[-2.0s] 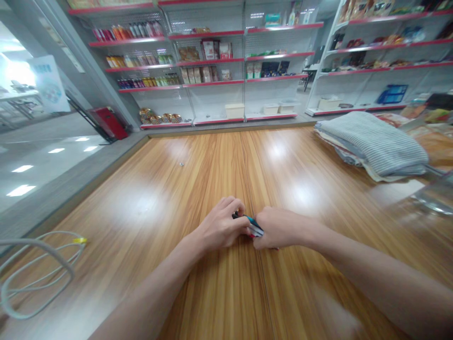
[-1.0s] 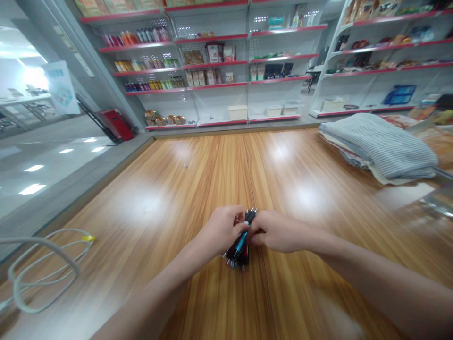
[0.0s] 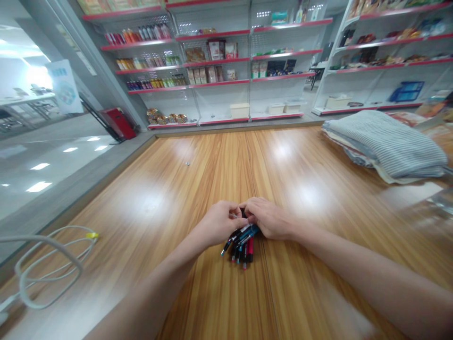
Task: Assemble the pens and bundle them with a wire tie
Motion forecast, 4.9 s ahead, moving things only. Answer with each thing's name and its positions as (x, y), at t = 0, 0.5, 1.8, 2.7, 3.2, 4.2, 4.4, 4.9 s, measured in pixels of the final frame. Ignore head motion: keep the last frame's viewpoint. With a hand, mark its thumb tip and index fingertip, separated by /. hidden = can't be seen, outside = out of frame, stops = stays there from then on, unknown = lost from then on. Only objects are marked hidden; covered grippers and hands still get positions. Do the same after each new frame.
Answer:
bundle of ballpoint pens: (242, 239) (243, 236) (254, 231) (255, 207) (249, 214) (248, 227) stops
left hand: (248, 222)/(241, 226) (250, 217)/(245, 219) (253, 223)/(251, 232) (253, 221)/(248, 227) (247, 229)/(242, 234) stops
right hand: (251, 220)/(246, 219) (252, 223)/(250, 223) (260, 218)/(259, 225) (263, 219)/(265, 224) (260, 225)/(253, 221) (258, 224)/(261, 230) (258, 221)/(260, 227) (254, 222)/(254, 217)

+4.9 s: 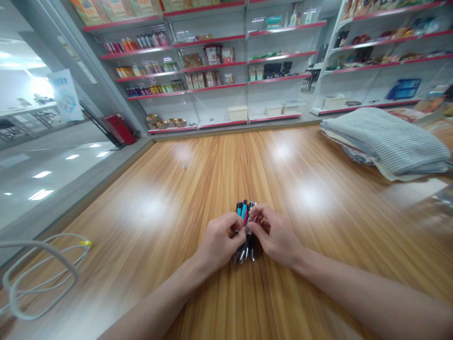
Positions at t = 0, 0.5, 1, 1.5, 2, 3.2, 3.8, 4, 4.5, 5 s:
left hand: (244, 228)/(241, 235) (244, 226)/(249, 224) (241, 225)/(246, 232) (242, 222)/(243, 233) (243, 224)/(239, 231) (237, 227)/(242, 206) (231, 223)/(231, 231) (231, 223)/(231, 233) (232, 229)/(241, 226) (234, 224)/(226, 241)
right hand: (252, 225)/(252, 219) (252, 226)/(250, 224) (254, 224)/(250, 230) (248, 234)/(246, 234) (256, 227)/(255, 232) (256, 230)/(256, 238) (257, 226)/(261, 237) (257, 225)/(260, 236) (253, 230)/(258, 241) (253, 231)/(257, 240)

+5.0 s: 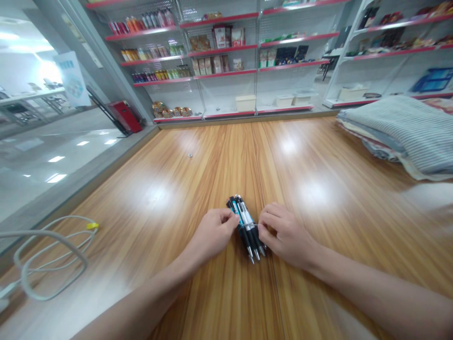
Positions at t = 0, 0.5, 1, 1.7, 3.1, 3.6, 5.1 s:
bundle of ballpoint pens: (246, 227) (251, 228) (251, 234) (262, 256) (266, 252) (265, 249) (251, 254)
thin silver wire tie: (249, 226) (250, 227) (251, 228) (253, 227) (259, 230) (258, 227) (257, 240)
left hand: (241, 217)/(232, 233) (248, 213)/(245, 227) (251, 219)/(249, 232) (252, 214)/(247, 231) (261, 232)/(255, 238) (256, 228)/(255, 235) (252, 243)/(255, 248)
right hand: (261, 225)/(265, 234) (258, 237)/(253, 239) (259, 233)/(252, 238) (261, 228)/(260, 233) (264, 226)/(263, 217) (268, 225)/(264, 223) (264, 239)/(268, 235)

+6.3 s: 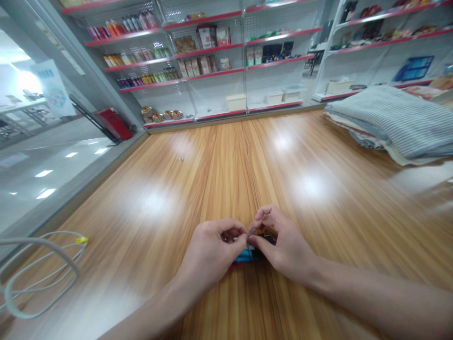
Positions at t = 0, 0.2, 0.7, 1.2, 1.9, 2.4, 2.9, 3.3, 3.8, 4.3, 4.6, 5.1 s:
bundle of ballpoint pens: (247, 251) (247, 251) (246, 249) (245, 249) (247, 251) (246, 252) (248, 253) (248, 254) (246, 256) (245, 260) (245, 260) (247, 264)
left hand: (245, 236)/(248, 242) (244, 236)/(246, 239) (246, 234)/(250, 237) (245, 233)/(246, 238) (246, 240)/(248, 246) (246, 239)/(246, 245) (246, 243)/(249, 253) (246, 244)/(250, 253) (248, 242)/(247, 248) (250, 243)/(249, 247) (250, 243)/(247, 249) (245, 250)/(246, 255)
right hand: (254, 238)/(258, 225) (256, 236)/(260, 230) (253, 233)/(248, 235) (256, 234)/(252, 238) (258, 236)/(255, 239) (260, 239)/(257, 240) (258, 238)/(256, 244) (258, 240)/(258, 247) (258, 238)/(261, 246) (258, 237)/(260, 246) (259, 237)/(260, 246) (261, 242)/(262, 249)

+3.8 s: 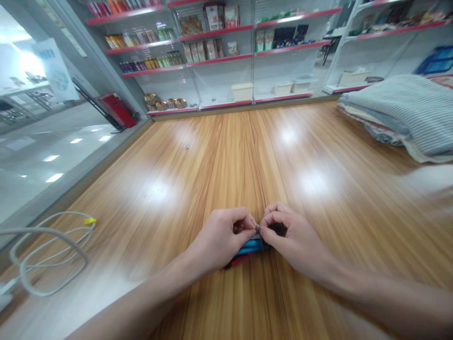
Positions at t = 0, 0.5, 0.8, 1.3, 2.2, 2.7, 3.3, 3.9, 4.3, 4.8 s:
bundle of ballpoint pens: (252, 245) (251, 248) (251, 249) (253, 252) (253, 255) (251, 256) (251, 255) (252, 255) (251, 257) (251, 225)
thin silver wire tie: (258, 230) (258, 230) (259, 229) (259, 233) (260, 239) (259, 239) (260, 240) (265, 242) (263, 243) (264, 226)
left hand: (255, 231)/(253, 237) (256, 232)/(255, 236) (257, 232)/(253, 238) (251, 239)/(252, 244) (252, 239)/(252, 242) (247, 239)/(250, 241) (243, 240)/(245, 242) (248, 242)/(250, 242) (246, 246)/(247, 246) (220, 184)/(228, 189)
right hand: (265, 227)/(267, 236) (265, 227)/(266, 236) (265, 227)/(266, 236) (267, 232)/(268, 239) (270, 238)/(270, 242) (271, 240)/(270, 244) (274, 241)/(276, 245) (279, 242)/(279, 245) (282, 245)/(282, 248) (268, 239)/(265, 229)

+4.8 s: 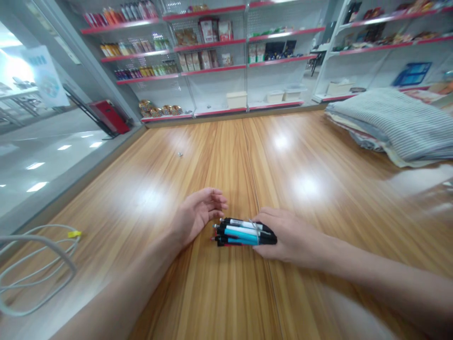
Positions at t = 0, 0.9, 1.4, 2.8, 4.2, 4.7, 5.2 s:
bundle of ballpoint pens: (244, 232) (253, 212) (249, 209) (248, 212) (245, 234) stops
thin silver wire tie: (257, 232) hidden hidden hidden (250, 224) (249, 220) (251, 227)
left hand: (212, 192)/(221, 196) (281, 228)/(274, 207) (239, 181)/(270, 198) (281, 220)/(272, 208) (247, 223)/(249, 225) (244, 219)/(254, 220) (243, 216)/(244, 222)
right hand: (261, 246)/(259, 236) (242, 234)/(242, 225) (238, 234)/(242, 224) (241, 236)/(243, 223) (257, 226)/(259, 231) (260, 224)/(262, 229) (263, 229)/(264, 235)

